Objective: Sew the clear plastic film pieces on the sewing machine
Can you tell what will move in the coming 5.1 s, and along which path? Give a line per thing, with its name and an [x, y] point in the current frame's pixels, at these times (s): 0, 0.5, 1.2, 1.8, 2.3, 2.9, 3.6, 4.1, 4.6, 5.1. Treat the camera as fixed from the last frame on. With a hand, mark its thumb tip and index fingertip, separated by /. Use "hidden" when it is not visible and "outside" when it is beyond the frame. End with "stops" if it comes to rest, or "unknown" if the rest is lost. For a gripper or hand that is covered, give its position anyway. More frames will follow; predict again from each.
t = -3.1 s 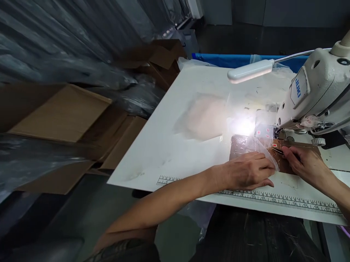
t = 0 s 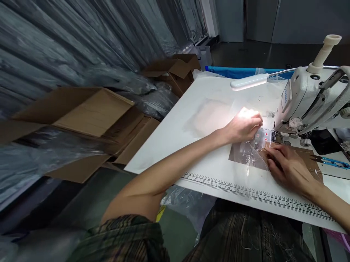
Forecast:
clear plastic film piece: [253, 148] [261, 152] [258, 154] stops
left hand: [259, 125]/[260, 128] [267, 140]/[270, 134] [266, 140]/[267, 143] [265, 139]/[270, 139] [262, 140]/[257, 137] [271, 141]/[262, 141] [266, 152]/[266, 145] stops
right hand: [273, 160]/[267, 151] [272, 152]/[270, 144] [276, 152]/[271, 143] [287, 147]/[281, 144] [280, 154]/[272, 149] [280, 155]/[272, 150] [273, 156]/[266, 147] [270, 153]/[270, 154] [271, 149]/[276, 152] [270, 152]/[272, 154]

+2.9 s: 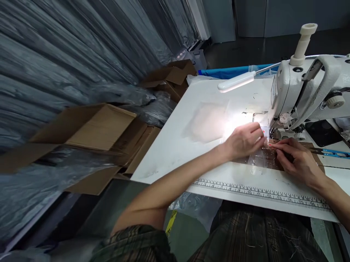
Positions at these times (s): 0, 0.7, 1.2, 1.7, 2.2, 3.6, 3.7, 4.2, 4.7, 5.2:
clear plastic film piece: [257, 151] [256, 155] [257, 152] [256, 153] [255, 153] [256, 148] [257, 149] [251, 153] [253, 152] [265, 150]
left hand: [267, 137]/[259, 138] [263, 149]/[263, 142] [264, 149]/[264, 143] [264, 149]/[265, 143] [263, 148]/[264, 144] [254, 143]/[255, 143] [255, 147]/[255, 146] [253, 144]/[249, 149] [250, 141]/[249, 147] [266, 159]/[260, 157]
right hand: [277, 151]/[269, 147] [270, 153]/[263, 144] [267, 149]/[268, 151] [268, 146]/[273, 148] [267, 149]/[269, 151] [272, 147]/[276, 149] [271, 148]/[275, 150] [259, 158]/[261, 164] [266, 158]/[265, 164] [272, 144]/[272, 164]

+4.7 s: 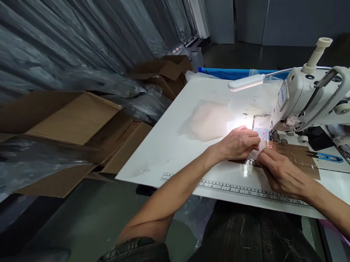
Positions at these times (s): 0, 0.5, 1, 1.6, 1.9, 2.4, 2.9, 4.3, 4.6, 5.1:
clear plastic film piece: [255, 153] [268, 152] [268, 161] [259, 151] [260, 156] [256, 154] [256, 153] [264, 152] stops
left hand: [252, 143]/[251, 149] [271, 159]/[263, 158] [272, 165]/[268, 159] [263, 136]/[262, 133] [270, 157]/[268, 155] [270, 151]/[263, 152] [266, 155]/[262, 156] [264, 150]/[266, 150] [263, 150]/[266, 151] [263, 148]/[256, 153]
right hand: [269, 159]/[267, 165] [276, 146]/[274, 165] [269, 167]/[273, 173] [273, 160]/[274, 167] [280, 152]/[277, 154] [277, 204]/[286, 213] [282, 194]/[265, 184] [277, 152]/[266, 147] [278, 148]/[268, 141] [274, 150]/[264, 141]

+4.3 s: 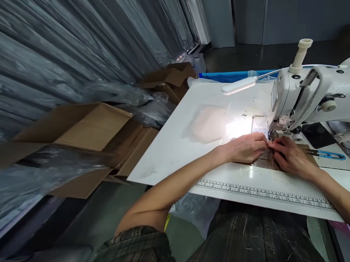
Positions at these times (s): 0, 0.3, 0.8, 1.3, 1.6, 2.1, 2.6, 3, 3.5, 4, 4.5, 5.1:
clear plastic film piece: [262, 151] [262, 152] [261, 153] [261, 154] [261, 154] [261, 154] [260, 152] [260, 149] [260, 147] [261, 146] stops
left hand: [261, 149]/[264, 149] [261, 149]/[264, 150] [260, 147]/[255, 152] [262, 150]/[257, 152] [263, 150]/[257, 153] [261, 150]/[258, 154] [262, 151]/[257, 154] [262, 147]/[257, 149] [262, 147]/[262, 143] [264, 152]/[264, 142] [264, 145]/[265, 137] [263, 145]/[266, 139]

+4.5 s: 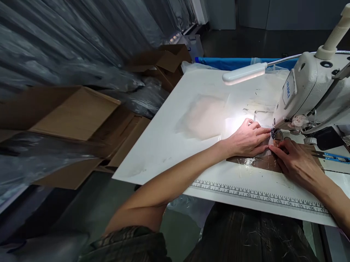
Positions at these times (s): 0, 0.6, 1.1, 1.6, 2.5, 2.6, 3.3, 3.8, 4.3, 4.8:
clear plastic film piece: [264, 144] [263, 143] [264, 141] [263, 141] [264, 137] [266, 135] [266, 132] [265, 136] stops
left hand: [268, 145]/[268, 136] [267, 145]/[270, 138] [268, 145]/[269, 138] [268, 148]/[266, 148] [270, 139]/[267, 137] [269, 139]/[267, 139] [270, 139]/[267, 141] [272, 142]/[267, 145] [270, 146]/[267, 148] [269, 147]/[267, 147]
right hand: [278, 153]/[270, 147] [278, 153]/[270, 147] [279, 153]/[270, 147] [280, 153]/[271, 147] [288, 146]/[281, 140] [287, 146]/[280, 141] [286, 144]/[283, 146] [287, 144]/[282, 144] [280, 148]/[271, 141] [281, 147]/[272, 139]

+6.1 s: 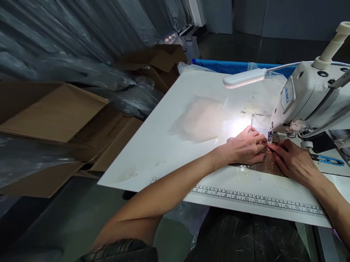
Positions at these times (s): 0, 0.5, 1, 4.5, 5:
clear plastic film piece: [261, 134] [261, 130] [261, 129] [257, 123] [254, 126]
left hand: [266, 153]/[261, 148] [265, 154]/[263, 143] [266, 154]/[262, 141] [256, 114]/[255, 117] [251, 122]/[263, 117]
right hand: [274, 153]/[267, 145] [277, 151]/[270, 144] [286, 141]/[284, 144] unknown

